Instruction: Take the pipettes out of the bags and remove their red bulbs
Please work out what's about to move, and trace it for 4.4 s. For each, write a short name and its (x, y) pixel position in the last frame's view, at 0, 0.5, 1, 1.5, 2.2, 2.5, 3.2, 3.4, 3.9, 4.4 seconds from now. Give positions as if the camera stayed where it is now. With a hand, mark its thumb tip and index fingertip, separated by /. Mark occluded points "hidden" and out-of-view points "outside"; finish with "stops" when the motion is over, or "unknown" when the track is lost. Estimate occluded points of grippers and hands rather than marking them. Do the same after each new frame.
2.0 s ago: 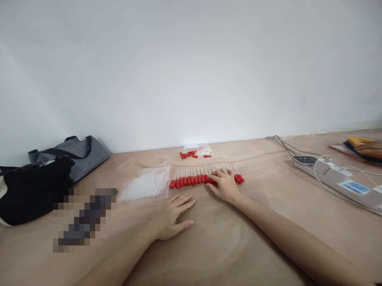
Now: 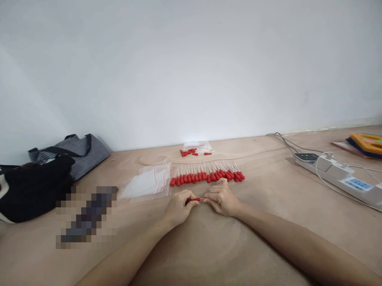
red rubber bulb: (195, 199) (194, 200) (179, 190) (176, 193) stops
clear glass pipette: (204, 199) (203, 200) (204, 188) (200, 194) stops
red rubber bulb: hidden hidden hidden hidden (195, 179) (193, 177) (196, 199) (196, 200) (178, 190) (178, 195)
clear glass pipette: hidden hidden hidden hidden (196, 169) (198, 169) (205, 199) (205, 200) (209, 184) (197, 189)
left hand: (197, 201)/(193, 205) (195, 201)/(193, 206) (180, 192)/(185, 191) (180, 196)/(179, 187) (198, 180)/(199, 179) (190, 178)/(196, 175) (200, 201)/(200, 199) (195, 199)/(194, 202) (177, 192)/(182, 187) (181, 198)/(179, 196)
right hand: (205, 199)/(206, 202) (206, 199)/(208, 203) (209, 193)/(200, 187) (203, 197)/(198, 197) (220, 189)/(213, 188) (216, 187)/(211, 182) (205, 197)/(201, 197) (207, 197)/(206, 199) (214, 187)/(206, 184) (198, 189)/(196, 183)

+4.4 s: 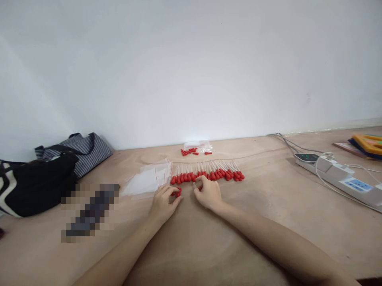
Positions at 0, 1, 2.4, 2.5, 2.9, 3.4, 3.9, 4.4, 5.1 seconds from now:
red rubber bulb: hidden (172, 177) (199, 200) (199, 201) (198, 201) (199, 201) (198, 200) (182, 190) (183, 192)
clear glass pipette: hidden (178, 170) (205, 200) (206, 201) (205, 201) (205, 201) (205, 200) (205, 189) (202, 190)
left hand: (181, 196)/(179, 194) (173, 179)/(175, 178) (197, 200)/(201, 198) (197, 200)/(201, 199) (197, 200)/(200, 200) (194, 201)/(198, 202) (194, 200)/(198, 201) (180, 192)/(183, 188) (186, 193)/(185, 188)
right hand: (198, 188)/(196, 182) (214, 189)/(213, 189) (206, 198)/(205, 199) (206, 198)/(205, 200) (207, 199)/(206, 200) (206, 200)/(206, 201) (205, 199)/(206, 201) (211, 191)/(208, 192) (205, 187)/(203, 187)

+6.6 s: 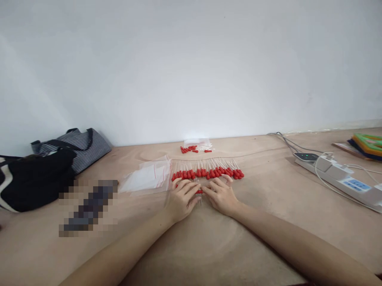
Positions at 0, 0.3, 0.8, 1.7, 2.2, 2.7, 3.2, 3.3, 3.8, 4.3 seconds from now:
red rubber bulb: (199, 191) (200, 194) (187, 190) (189, 187) stops
red rubber bulb: hidden hidden hidden hidden (180, 177) (181, 177) (198, 191) (200, 191) (199, 194) (198, 195)
clear glass pipette: hidden hidden hidden hidden hidden (190, 173) (206, 189) (207, 191) (205, 194) (205, 195)
left hand: (199, 194)/(201, 188) (199, 193)/(201, 194) (184, 189)/(188, 188) (193, 187)/(188, 188) (185, 179)/(185, 175) (178, 177)/(181, 175) (191, 192)/(199, 192) (194, 193)/(200, 191) (199, 194)/(198, 196) (197, 193)/(197, 197)
right hand: (206, 191)/(202, 190) (207, 193)/(205, 195) (213, 187)/(209, 187) (202, 183)/(203, 184) (205, 192)/(203, 190) (200, 192)/(196, 184) (207, 191)/(202, 186) (208, 190)/(204, 190) (208, 193)/(207, 196) (206, 194)/(208, 198)

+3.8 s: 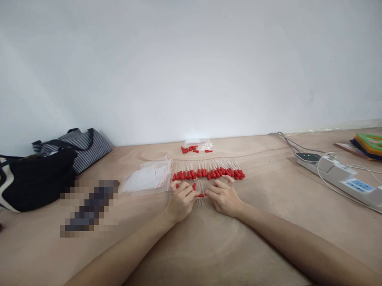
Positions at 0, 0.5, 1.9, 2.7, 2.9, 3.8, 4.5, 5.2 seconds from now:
red rubber bulb: hidden hidden (186, 177) (198, 191) (200, 192) (179, 183) (175, 188) hidden
left hand: (200, 194)/(199, 197) (198, 193)/(198, 197) (194, 178)/(191, 174) (195, 193)/(198, 189) (200, 195)/(202, 188) (185, 188)/(190, 189) (177, 183)/(175, 180) (179, 174)/(176, 178)
right hand: (209, 194)/(208, 197) (207, 194)/(209, 198) (204, 190)/(201, 187) (210, 190)/(203, 187) (211, 191)/(203, 189) (213, 188)/(212, 190) (208, 185)/(205, 189) (211, 185)/(207, 183)

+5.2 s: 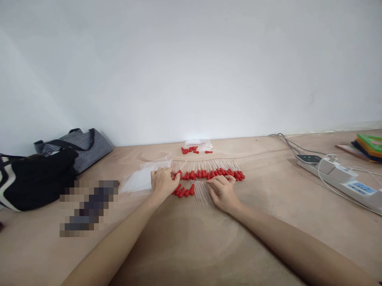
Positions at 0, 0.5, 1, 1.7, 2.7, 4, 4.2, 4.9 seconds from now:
red rubber bulb: (178, 175) (197, 193) (198, 195) (189, 192) hidden hidden hidden hidden
clear glass pipette: (183, 168) (206, 192) (205, 195) (208, 192) (209, 190) hidden hidden hidden
red rubber bulb: hidden hidden hidden hidden (192, 175) (197, 196) stops
left hand: (179, 175)/(176, 178) (198, 194)/(197, 193) (197, 194)/(198, 195) (190, 190)/(192, 193) (195, 172)/(190, 177) (196, 194)/(196, 198) stops
right hand: (211, 186)/(206, 184) (207, 190)/(202, 190) (208, 194)/(206, 197) (208, 191)/(210, 194) (211, 185)/(208, 185) (207, 195)/(205, 197) stops

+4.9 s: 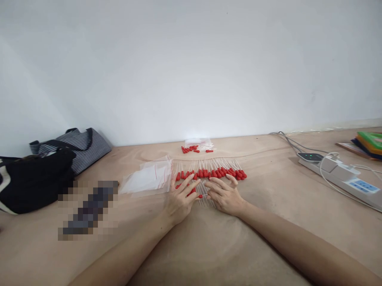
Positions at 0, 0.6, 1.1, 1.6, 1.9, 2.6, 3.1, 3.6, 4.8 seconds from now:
red rubber bulb: (199, 196) (178, 187) hidden hidden hidden hidden hidden hidden hidden
clear glass pipette: (207, 197) (214, 188) (210, 190) (212, 196) (212, 196) hidden hidden hidden hidden
red rubber bulb: hidden hidden hidden (198, 173) (189, 171) (198, 194) (199, 196) (199, 196) (172, 192)
clear glass pipette: hidden hidden hidden (199, 165) (195, 165) (206, 193) (206, 196) (206, 197) (212, 189)
left hand: (198, 195)/(199, 198) (185, 184)/(183, 180) (193, 176)/(189, 176) (202, 175)/(197, 176) (190, 171)/(188, 174) (200, 196)/(201, 193) (197, 197)/(203, 198) (194, 197)/(204, 196) (175, 178)/(170, 180)
right hand: (209, 194)/(208, 196) (217, 184)/(214, 186) (213, 188)/(210, 191) (216, 189)/(212, 187) (216, 187)/(212, 185) (208, 191)/(202, 191) (209, 194)/(205, 197) (207, 196)/(205, 198) (216, 187)/(213, 188)

